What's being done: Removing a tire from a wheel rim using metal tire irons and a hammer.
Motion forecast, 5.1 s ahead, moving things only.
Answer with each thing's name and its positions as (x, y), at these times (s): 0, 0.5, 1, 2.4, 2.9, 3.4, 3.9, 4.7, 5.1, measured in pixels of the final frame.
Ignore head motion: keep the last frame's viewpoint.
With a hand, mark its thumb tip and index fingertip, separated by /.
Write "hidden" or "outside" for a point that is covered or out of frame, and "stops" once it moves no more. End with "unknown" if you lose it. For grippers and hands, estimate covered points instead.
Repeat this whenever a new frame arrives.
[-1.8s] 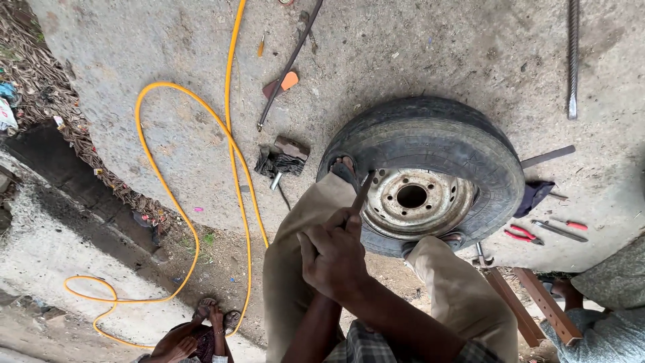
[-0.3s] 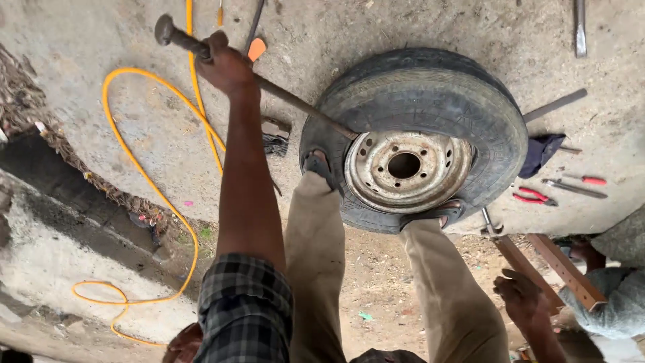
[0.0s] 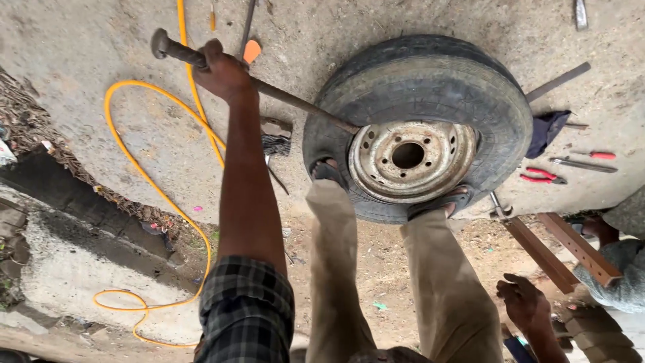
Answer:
long steel tire iron with knob end: (258, 86) (267, 88) (261, 73) (271, 83) (263, 78) (265, 56) (319, 96) (477, 29) (498, 234)
left hand: (213, 47)/(219, 64) (224, 39)/(229, 56) (218, 19)/(222, 37) (225, 39)/(227, 43) (215, 32)/(216, 33) (222, 10)/(222, 15) (286, 33)/(293, 55) outside (536, 268)/(533, 258)
right hand: (501, 289)/(504, 280) (453, 283)/(455, 271) (471, 303)/(473, 294) (505, 345)/(505, 337) (502, 352)/(502, 347) unknown

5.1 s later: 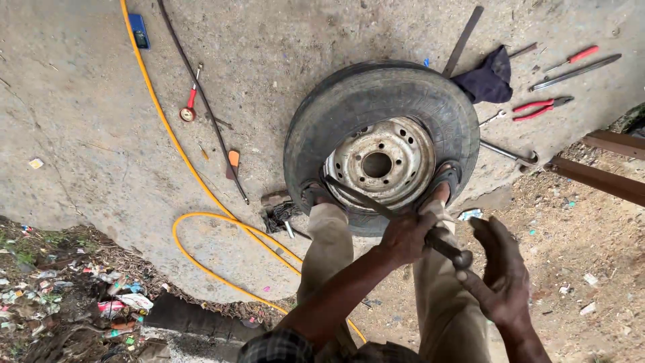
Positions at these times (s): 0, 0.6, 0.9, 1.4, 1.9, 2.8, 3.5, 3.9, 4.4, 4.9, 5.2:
long steel tire iron with knob end: (395, 218) (517, 176) (537, 176) (528, 183) (501, 186) (487, 193) (464, 211) (508, 192) (495, 189) (488, 180) (493, 194)
left hand: (443, 231)/(435, 224) (563, 219)/(559, 202) (458, 169)/(461, 137) (266, 270)/(259, 270) (331, 357)/(329, 351) (309, 356)/(312, 351) outside (343, 339)/(346, 337) outside outside/(352, 362) (332, 333)/(338, 330)
right hand: (456, 268)/(488, 222) (587, 224)/(575, 218) (582, 192)/(566, 196) (575, 191)/(558, 199) (537, 181)/(526, 187) (547, 197)/(535, 206) (506, 205)/(497, 209) (567, 184)/(553, 187) (542, 182)/(530, 187) (537, 167)/(523, 171) (534, 183)/(522, 185)

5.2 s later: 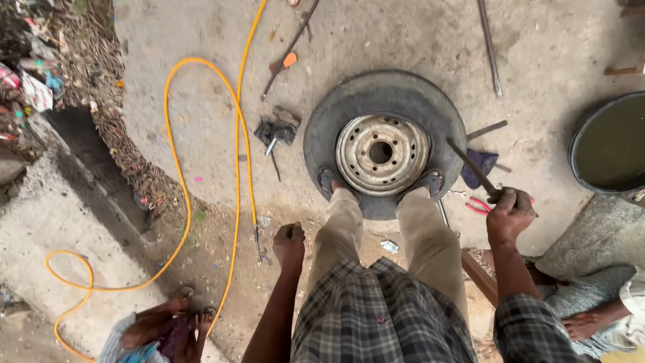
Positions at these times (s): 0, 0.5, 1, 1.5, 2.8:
long steel tire iron with knob end: (485, 182) (470, 174) (462, 185) (474, 192) (455, 188)
left hand: (295, 221)/(296, 225) (274, 294)/(278, 296) (303, 315)/(307, 315) (285, 289)/(288, 290) (321, 314)/(327, 314)
right hand: (513, 183)/(504, 184) (494, 174)/(487, 178) (487, 184)/(480, 187) (506, 204)/(501, 205) (482, 204)/(478, 197)

